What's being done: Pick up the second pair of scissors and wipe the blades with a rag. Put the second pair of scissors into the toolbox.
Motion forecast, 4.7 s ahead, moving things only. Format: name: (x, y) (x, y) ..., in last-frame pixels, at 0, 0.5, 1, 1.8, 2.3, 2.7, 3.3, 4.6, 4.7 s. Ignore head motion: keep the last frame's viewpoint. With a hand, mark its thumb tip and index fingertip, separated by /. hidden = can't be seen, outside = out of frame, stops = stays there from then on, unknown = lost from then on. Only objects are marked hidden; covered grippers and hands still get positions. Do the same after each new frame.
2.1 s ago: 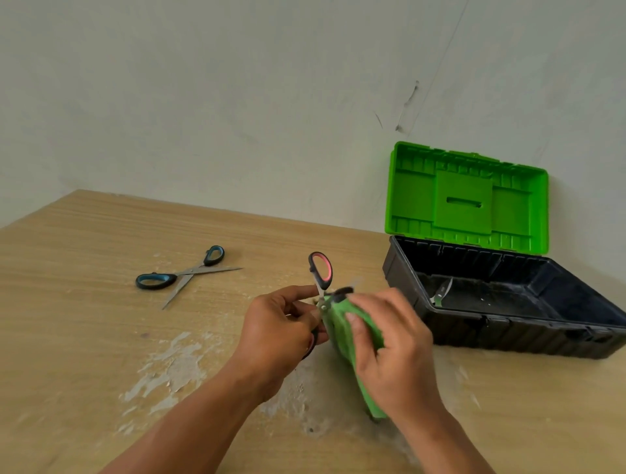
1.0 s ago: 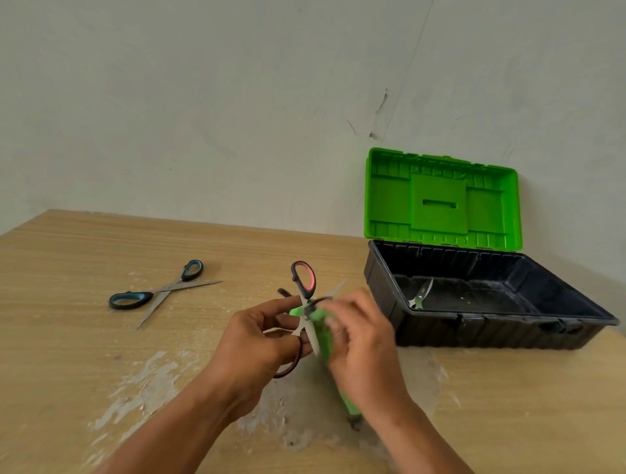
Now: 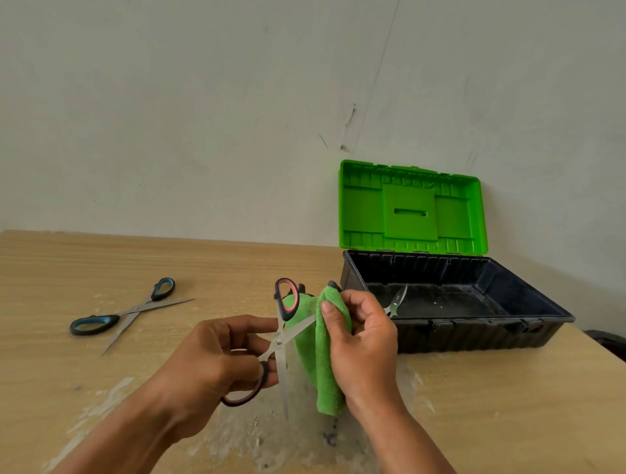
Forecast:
pink and black scissors: (279, 341) (226, 292) (246, 300) (322, 280) (378, 255) (390, 259) (422, 261) (440, 293) (440, 293)
green rag with black trim: (320, 347) (294, 343) (281, 382) (340, 389) stops
left hand: (258, 380)/(284, 336) (214, 328)/(232, 286) (238, 339)/(248, 291) (311, 261)/(313, 252) (368, 275)/(368, 287) (387, 264)/(382, 274) (416, 246)/(412, 253) (240, 290)/(246, 276) (177, 286)/(186, 273)
right hand: (325, 302)/(330, 300) (301, 336)/(298, 308) (267, 399)/(286, 352) (348, 331)/(344, 331) (394, 295)/(388, 300) (422, 269)/(418, 270) (440, 250)/(429, 244) (307, 267)/(307, 269) (262, 283)/(259, 285)

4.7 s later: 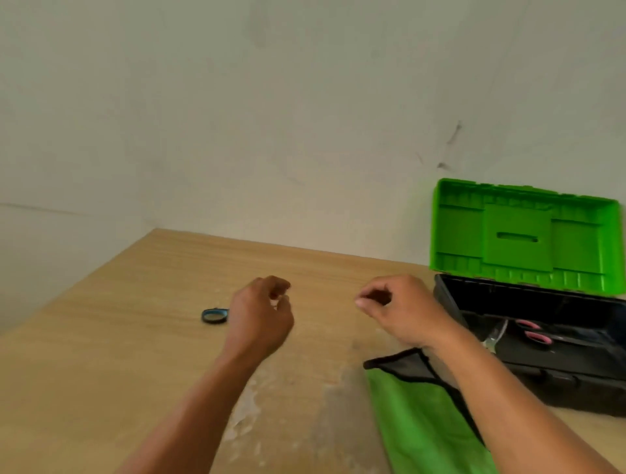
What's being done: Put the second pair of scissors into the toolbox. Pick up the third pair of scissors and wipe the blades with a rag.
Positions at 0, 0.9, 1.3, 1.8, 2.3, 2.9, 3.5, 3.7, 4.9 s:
blue and black scissors: (223, 315) (257, 312) (295, 322) (336, 329) (352, 341) (337, 330) (348, 340) (350, 343) (354, 347)
green rag with black trim: (423, 418) (423, 418) (423, 418) (408, 424) (386, 423) (386, 428) (379, 424) (384, 427) (388, 422)
left hand: (282, 296)/(289, 284) (245, 308)/(245, 301) (291, 318)/(293, 323) (335, 333)/(337, 336) (348, 347)/(347, 348) (335, 334)/(332, 335) (343, 343)/(344, 350) (344, 344)/(344, 349) (348, 347)/(351, 351)
right hand: (355, 303)/(353, 303) (254, 290)/(271, 290) (297, 280)/(313, 280) (381, 371)/(384, 374) (366, 366)/(358, 350) (357, 386)/(352, 371) (360, 378)/(352, 353) (361, 379)/(349, 362) (377, 378)/(355, 368)

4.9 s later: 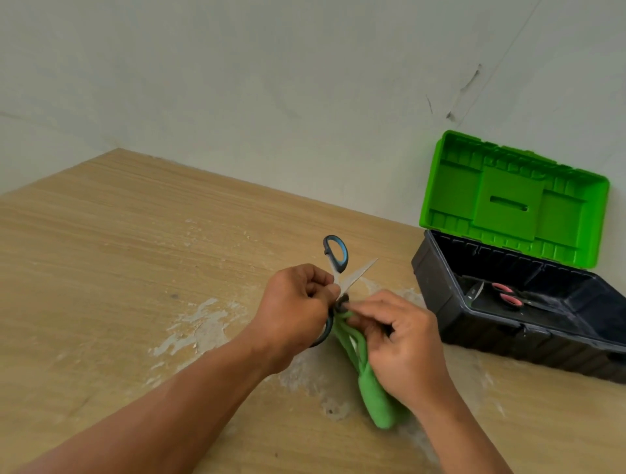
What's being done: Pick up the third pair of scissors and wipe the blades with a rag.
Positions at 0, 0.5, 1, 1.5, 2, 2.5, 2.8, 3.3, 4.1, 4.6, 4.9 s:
blue and black scissors: (338, 290) (335, 289) (342, 294) (335, 283) (323, 270) (317, 268) (340, 282) (333, 284) (329, 273) (327, 273) (348, 287)
green rag with black trim: (363, 366) (372, 388) (365, 375) (363, 381) (363, 383) (388, 358) (358, 365) (362, 375) (359, 365) (387, 356) (371, 361)
left hand: (334, 286)/(338, 290) (333, 286)/(336, 289) (337, 291)/(343, 295) (329, 281)/(333, 285) (318, 271)/(322, 276) (312, 265)/(316, 268) (335, 284)/(336, 287) (328, 279)/(329, 284) (324, 270)/(326, 275) (323, 268)/(327, 273) (341, 284)/(346, 289)
right hand: (361, 320)/(341, 307) (359, 341)/(337, 336) (359, 315)/(341, 303) (352, 326)/(335, 320) (344, 329)/(331, 323) (382, 312)/(374, 304) (341, 305)/(345, 301) (340, 318)/(351, 325) (349, 314)/(344, 296) (379, 317)/(378, 297) (363, 314)/(354, 294)

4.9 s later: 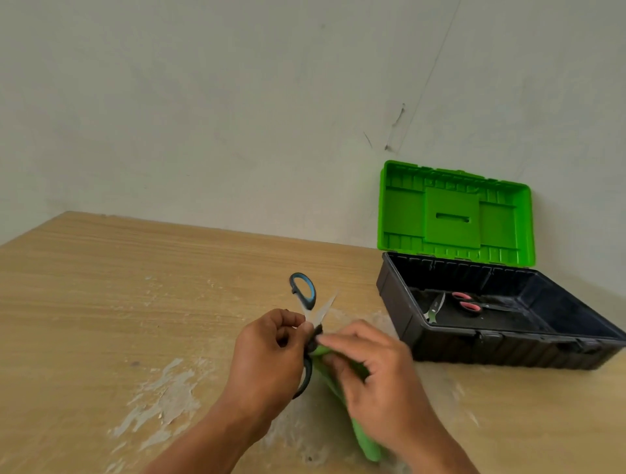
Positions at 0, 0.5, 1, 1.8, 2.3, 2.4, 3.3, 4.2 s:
blue and black scissors: (312, 324) (309, 327) (310, 325) (341, 347) (338, 356) (335, 350) (334, 340) (325, 335)
green rag with black trim: (344, 394) (337, 396) (366, 347) (356, 361) (366, 332) (376, 331) (356, 368) (359, 359)
left hand: (305, 322)/(310, 326) (303, 327)/(308, 330) (306, 318)/(309, 323) (339, 364)/(338, 350) (338, 372)/(335, 353) (342, 367)/(335, 347) (338, 359)/(329, 345) (323, 356)/(322, 349)
right hand: (329, 349)/(318, 330) (332, 356)/(311, 337) (382, 313)/(377, 308) (355, 317)/(364, 318) (387, 298)/(397, 304) (397, 297)/(408, 301) (362, 329)/(346, 307) (359, 332)/(345, 307)

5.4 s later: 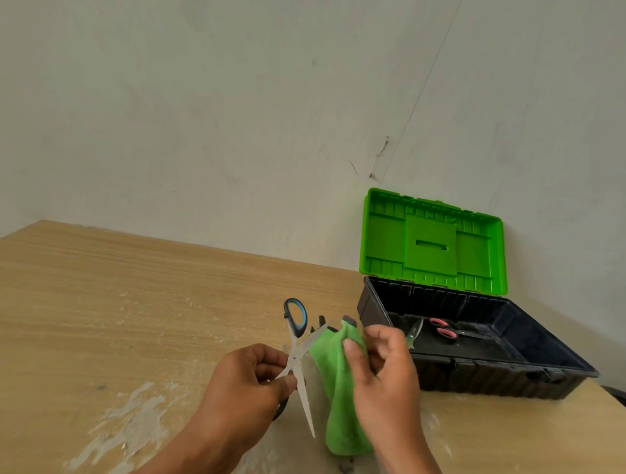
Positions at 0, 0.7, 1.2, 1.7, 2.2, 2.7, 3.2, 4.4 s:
blue and black scissors: (295, 358) (310, 369) (295, 360) (299, 364) (303, 367) (303, 360) (282, 328) (287, 349)
green rag with black trim: (340, 383) (334, 382) (321, 391) (320, 389) (324, 394) (334, 376) (299, 410) (350, 358)
left hand: (295, 380)/(296, 373) (305, 395)/(304, 387) (298, 378)/(297, 371) (297, 381)/(296, 371) (305, 390)/(301, 372) (305, 384)/(301, 364) (285, 355)/(284, 330) (272, 362)/(287, 342)
right hand: (343, 342)/(355, 333) (343, 330)/(349, 335) (318, 359)/(317, 333) (312, 384)/(292, 353) (312, 386)/(296, 358) (351, 358)/(330, 329) (282, 386)/(292, 374) (367, 337)/(373, 327)

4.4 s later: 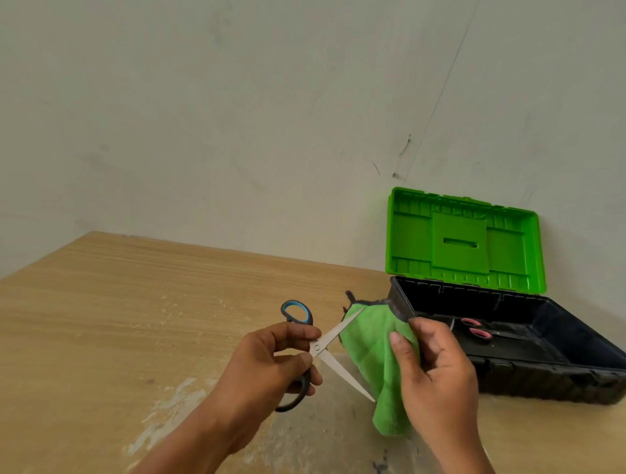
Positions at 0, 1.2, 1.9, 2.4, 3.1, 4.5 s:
blue and black scissors: (317, 348) (329, 340) (304, 321) (325, 337) (343, 361) (329, 353)
green rag with black trim: (379, 357) (345, 403) (385, 377) (384, 370) (372, 389) (351, 385)
left hand: (304, 360)/(317, 341) (313, 357)/(326, 325) (293, 337)/(300, 315) (313, 359)/(322, 328) (330, 383)/(347, 351) (321, 373)/(337, 341)
right hand: (396, 336)/(402, 326) (334, 375)/(334, 357) (403, 337)/(398, 333) (404, 331)/(404, 319) (374, 334)/(382, 340) (359, 379)/(338, 346)

